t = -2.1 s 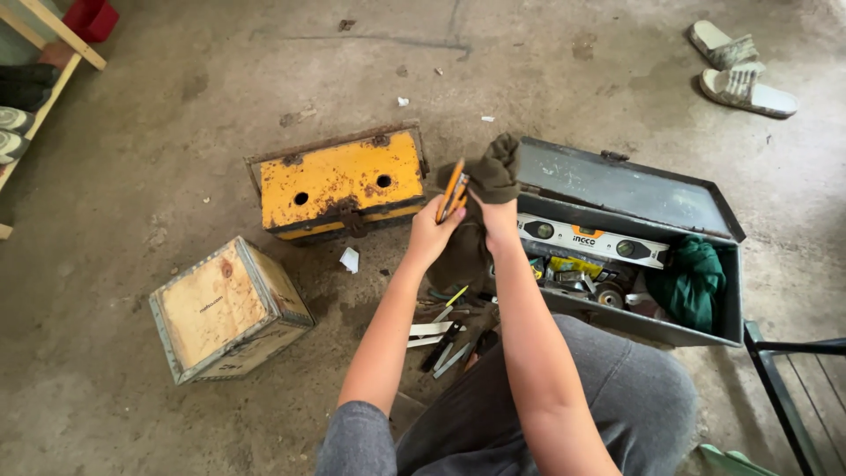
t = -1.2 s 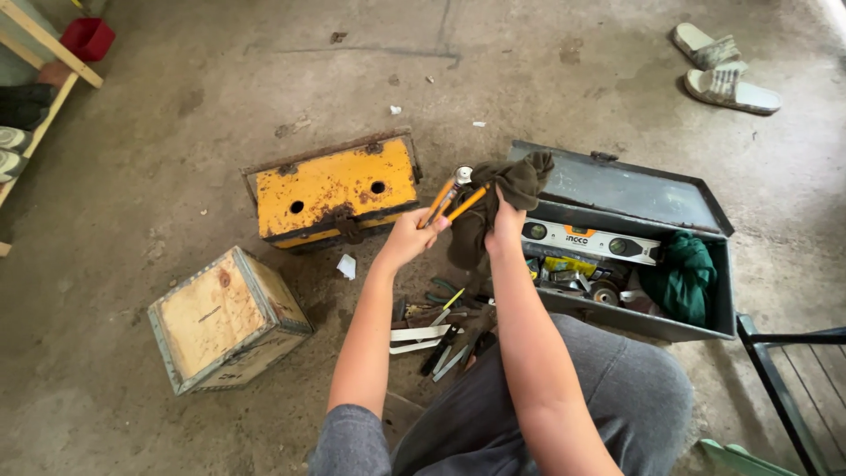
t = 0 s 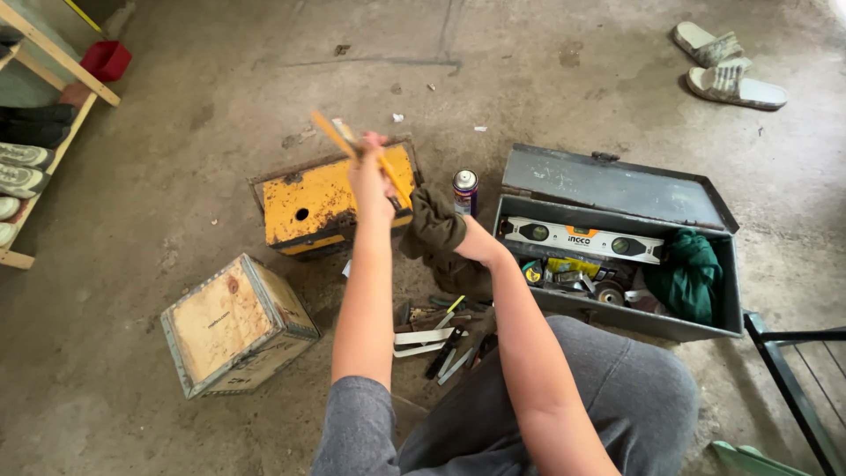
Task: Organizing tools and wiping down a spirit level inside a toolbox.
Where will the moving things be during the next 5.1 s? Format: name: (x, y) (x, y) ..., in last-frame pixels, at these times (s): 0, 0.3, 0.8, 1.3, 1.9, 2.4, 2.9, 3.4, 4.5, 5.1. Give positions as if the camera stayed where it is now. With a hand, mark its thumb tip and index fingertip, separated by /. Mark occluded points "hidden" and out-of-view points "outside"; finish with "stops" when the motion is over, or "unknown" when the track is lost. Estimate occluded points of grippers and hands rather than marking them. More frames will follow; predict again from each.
olive green cloth: (443, 235) (467, 212) (474, 211) (500, 208) (487, 213) (462, 212) (444, 239) (467, 204) (467, 226) (467, 218)
bunch of orange pencils with a thin metal tool: (364, 159) (378, 171) (449, 203) (444, 229) (431, 212) (398, 208) (400, 211) (380, 214) (445, 219) (420, 223)
left hand: (372, 137)/(386, 142) (374, 152)/(383, 175) (447, 209)/(439, 208) (453, 242)/(439, 253) (435, 197)/(439, 194) (402, 182)/(396, 185) (415, 184)/(418, 189) (376, 178)/(386, 182) (452, 222)/(449, 209) (423, 222)/(430, 213)
right hand: (434, 239)/(429, 219) (469, 203)/(471, 194) (476, 204)/(485, 187) (521, 188)/(532, 179) (500, 190)/(502, 180) (463, 215)/(461, 203) (434, 238)/(428, 226) (460, 203)/(460, 197) (464, 201)/(469, 187) (461, 212)/(464, 200)

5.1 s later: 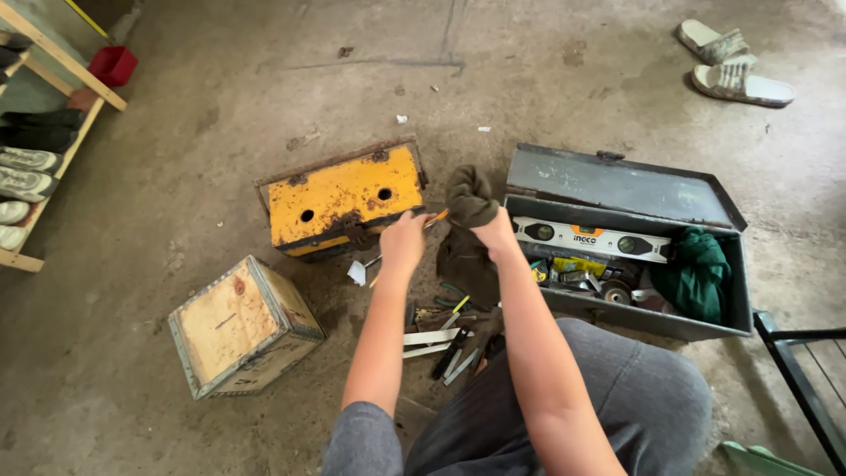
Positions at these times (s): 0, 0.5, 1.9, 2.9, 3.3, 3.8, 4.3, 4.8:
olive green cloth: (468, 222) (506, 217) (452, 238) (484, 222) (496, 212) (484, 220) (489, 215) (505, 218)
bunch of orange pencils with a thin metal tool: (420, 227) (429, 213) (413, 186) (431, 232) (433, 224) (442, 236) (444, 240) (428, 233)
left hand: (424, 227)/(430, 217) (416, 229)/(415, 236) (432, 167)/(424, 182) (443, 238)/(432, 236) (435, 245)/(426, 241) (446, 258)/(436, 253) (453, 255)/(449, 254) (439, 240)/(438, 244)
right hand: (462, 216)/(466, 204) (523, 190)/(526, 187) (446, 235)/(440, 222) (489, 201)/(490, 190) (500, 199)/(508, 187) (475, 210)/(483, 194) (480, 201)/(489, 182) (507, 200)/(520, 186)

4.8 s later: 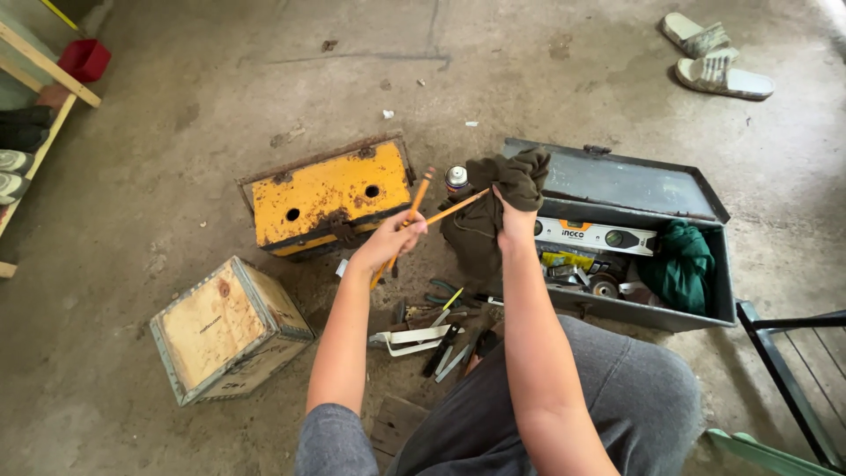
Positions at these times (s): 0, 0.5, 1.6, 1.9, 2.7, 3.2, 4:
olive green cloth: (493, 205) (490, 201) (472, 215) (484, 203) (464, 213) (444, 237) (486, 205)
bunch of orange pencils with a thin metal tool: (416, 222) (426, 208) (434, 232) (440, 236) (414, 226) (386, 203) (456, 215)
left hand: (428, 230)/(427, 233) (449, 211)/(450, 196) (449, 210)/(451, 226) (458, 228)/(453, 245) (403, 168)/(412, 194) (332, 154)/(361, 174) (470, 225)/(452, 223)
right hand: (495, 187)/(508, 172) (500, 182)/(509, 170) (455, 202)/(455, 196) (485, 180)/(489, 171) (450, 206)/(452, 189) (436, 243)/(429, 224) (481, 193)/(489, 179)

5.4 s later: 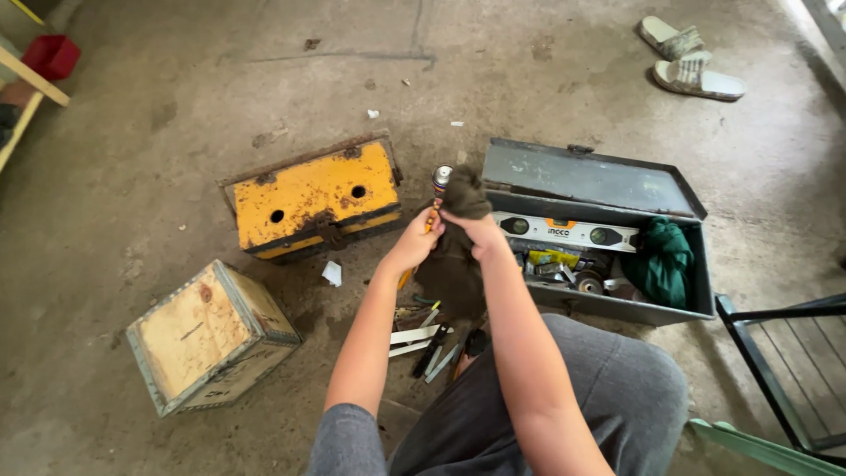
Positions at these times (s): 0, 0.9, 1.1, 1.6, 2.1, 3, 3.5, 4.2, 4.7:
olive green cloth: (457, 238) (472, 227) (477, 218) (499, 212) (482, 202) (473, 208) (484, 202) (625, 172) (580, 215)
bunch of orange pencils with a thin metal tool: (428, 227) (442, 218) (443, 222) (408, 226) (411, 216) (388, 216) (450, 217) (487, 218) (512, 222)
left hand: (443, 223)/(434, 227) (463, 233)/(440, 226) (459, 235)/(440, 230) (418, 242)/(397, 238) (427, 229)/(398, 230) (391, 176)/(394, 184) (462, 218)/(466, 212) (484, 188)/(492, 194) (520, 223)/(517, 228)
right hand: (449, 209)/(454, 194) (465, 205)/(466, 195) (463, 203)/(475, 188) (512, 186)/(518, 180) (490, 184)/(499, 172) (468, 200)/(468, 183) (486, 188)/(491, 178) (615, 169)/(630, 154) (562, 216)/(546, 198)

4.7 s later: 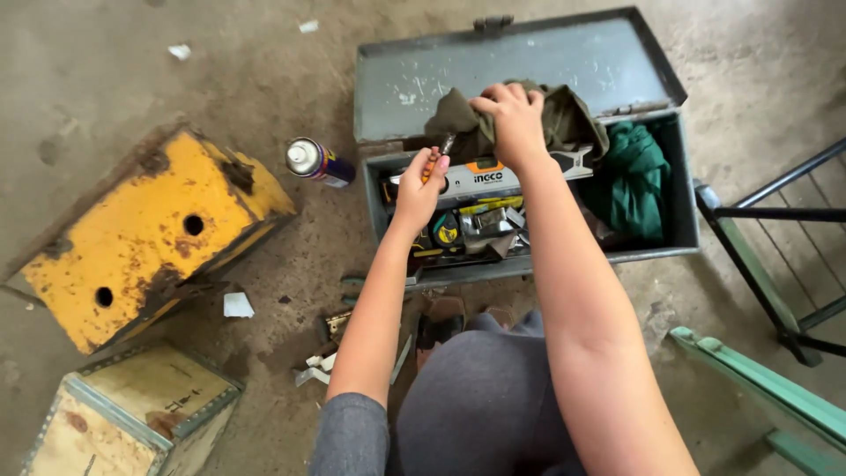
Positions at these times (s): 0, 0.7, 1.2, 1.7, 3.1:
olive green cloth: (522, 122) (520, 127) (525, 124) (483, 115) (388, 207)
bunch of orange pencils with a thin metal tool: (431, 167) (447, 258) (453, 269) (464, 258) hidden
left hand: (444, 159)/(442, 162) (484, 262)/(484, 263) (466, 271)/(469, 268) (472, 234)/(471, 223) (415, 290)/(410, 277)
right hand: (498, 127)/(471, 108) (501, 141)/(471, 124) (508, 135)/(475, 120) (492, 119)/(467, 89) (374, 207)/(386, 183)

